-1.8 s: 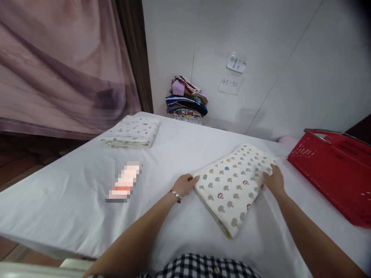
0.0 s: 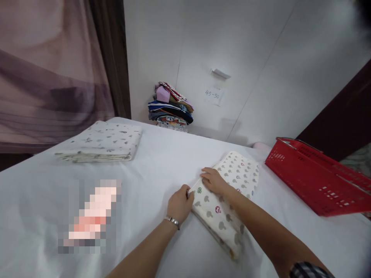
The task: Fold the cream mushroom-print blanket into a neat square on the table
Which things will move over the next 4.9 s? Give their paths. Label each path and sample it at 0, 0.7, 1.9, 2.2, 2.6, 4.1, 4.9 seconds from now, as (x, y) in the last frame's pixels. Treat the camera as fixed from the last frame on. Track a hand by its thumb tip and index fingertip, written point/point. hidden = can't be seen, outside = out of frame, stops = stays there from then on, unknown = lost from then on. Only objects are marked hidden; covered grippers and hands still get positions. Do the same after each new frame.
cream mushroom-print blanket: (227, 196) (227, 197) (229, 192) (231, 193) (233, 195) (231, 193) (233, 192)
left hand: (191, 192)/(191, 193) (191, 192)/(191, 194) (191, 193)/(190, 194) (193, 192)/(191, 193) (195, 192)/(192, 192) (189, 192)/(189, 195) (204, 184)/(201, 186)
right hand: (204, 180)/(199, 177) (208, 174)/(204, 175) (214, 223)/(208, 207) (230, 253)/(223, 231) (240, 249)/(233, 235) (211, 245)/(208, 216) (209, 243)/(205, 217)

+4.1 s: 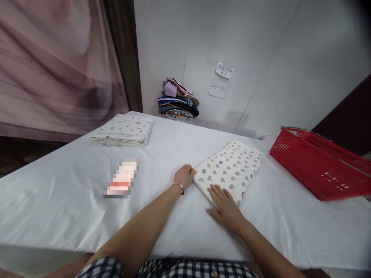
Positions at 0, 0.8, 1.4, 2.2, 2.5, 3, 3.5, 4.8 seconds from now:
cream mushroom-print blanket: (229, 171) (231, 172) (231, 171) (231, 171) (231, 171) (227, 174) (223, 177) (227, 174)
left hand: (193, 170)/(193, 173) (206, 165)/(204, 167) (205, 164)/(202, 164) (201, 162)/(199, 162) (203, 164)/(204, 160) (208, 173)/(208, 166) stops
right hand: (209, 209)/(208, 189) (209, 208)/(205, 189) (210, 209)/(205, 190) (216, 203)/(210, 191) (213, 206)/(208, 190) (219, 175)/(215, 167) (211, 157)/(213, 151) (236, 181)/(232, 175)

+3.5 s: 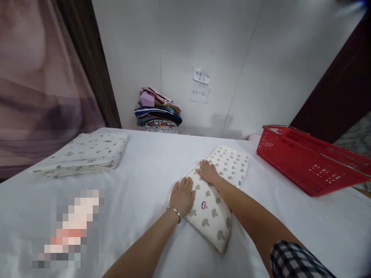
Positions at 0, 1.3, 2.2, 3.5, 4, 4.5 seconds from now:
cream mushroom-print blanket: (212, 192) (216, 188) (217, 187) (216, 219) (217, 213) (221, 196)
left hand: (193, 191)/(194, 182) (194, 190)/(195, 182) (185, 187)/(181, 184) (166, 231)/(167, 217) (179, 240)/(189, 236) (182, 257)/(189, 209)
right hand: (197, 170)/(199, 162) (226, 195)/(222, 188) (223, 236)/(209, 219) outside/(225, 271) (251, 248)/(238, 232) (261, 206)/(251, 193)

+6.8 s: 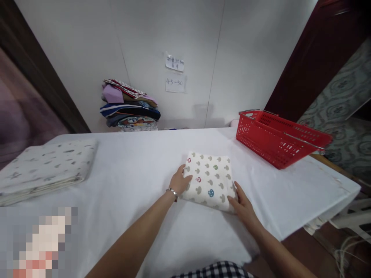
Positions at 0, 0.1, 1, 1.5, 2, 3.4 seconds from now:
cream mushroom-print blanket: (209, 181) (209, 181) (212, 181) (211, 182) (201, 178) (184, 174)
left hand: (192, 176)/(186, 166) (190, 176)/(185, 167) (203, 188)/(204, 183) (189, 178)/(183, 172) (183, 175)/(176, 170) (170, 183)/(165, 182)
right hand: (231, 195)/(237, 181) (230, 195)/(235, 182) (211, 169)/(213, 161) (224, 167)/(231, 160) (210, 161)/(218, 151) (170, 161)/(171, 154)

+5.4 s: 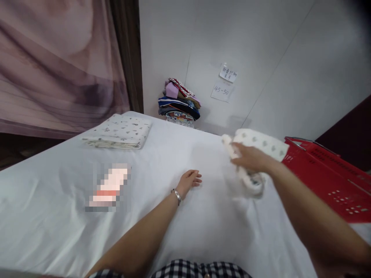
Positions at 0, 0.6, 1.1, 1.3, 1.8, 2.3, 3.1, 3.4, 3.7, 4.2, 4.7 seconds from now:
cream mushroom-print blanket: hidden (215, 188) (216, 188) (217, 187) (213, 185) (212, 189) (196, 173) (195, 170) (194, 169) (185, 164) (183, 165)
left hand: (198, 170)/(199, 173) (194, 167)/(199, 169) (197, 170)/(197, 168) (194, 167)/(196, 167) stops

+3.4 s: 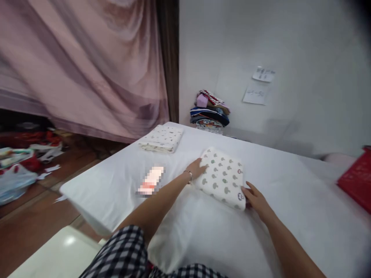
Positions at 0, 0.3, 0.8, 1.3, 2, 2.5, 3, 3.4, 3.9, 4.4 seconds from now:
cream mushroom-print blanket: (221, 177) (219, 176) (210, 169) (209, 170) (210, 170) (210, 171) (212, 171) stops
left hand: (207, 167)/(202, 161) (204, 165)/(200, 158) (227, 179)/(224, 169) (222, 178)/(222, 176) (219, 174)/(219, 177) (219, 175)/(220, 176) (222, 177)/(223, 177) (228, 187)/(227, 178) (207, 201)/(218, 189) (219, 195)/(217, 185)
right hand: (242, 187)/(246, 182) (237, 188)/(241, 181) (241, 187)/(240, 182) (242, 175)/(244, 170) (240, 174)/(237, 173) (233, 173)/(233, 176) (239, 176)/(243, 179) (243, 174)/(244, 179) (239, 173)/(241, 180) (241, 174)/(240, 177)

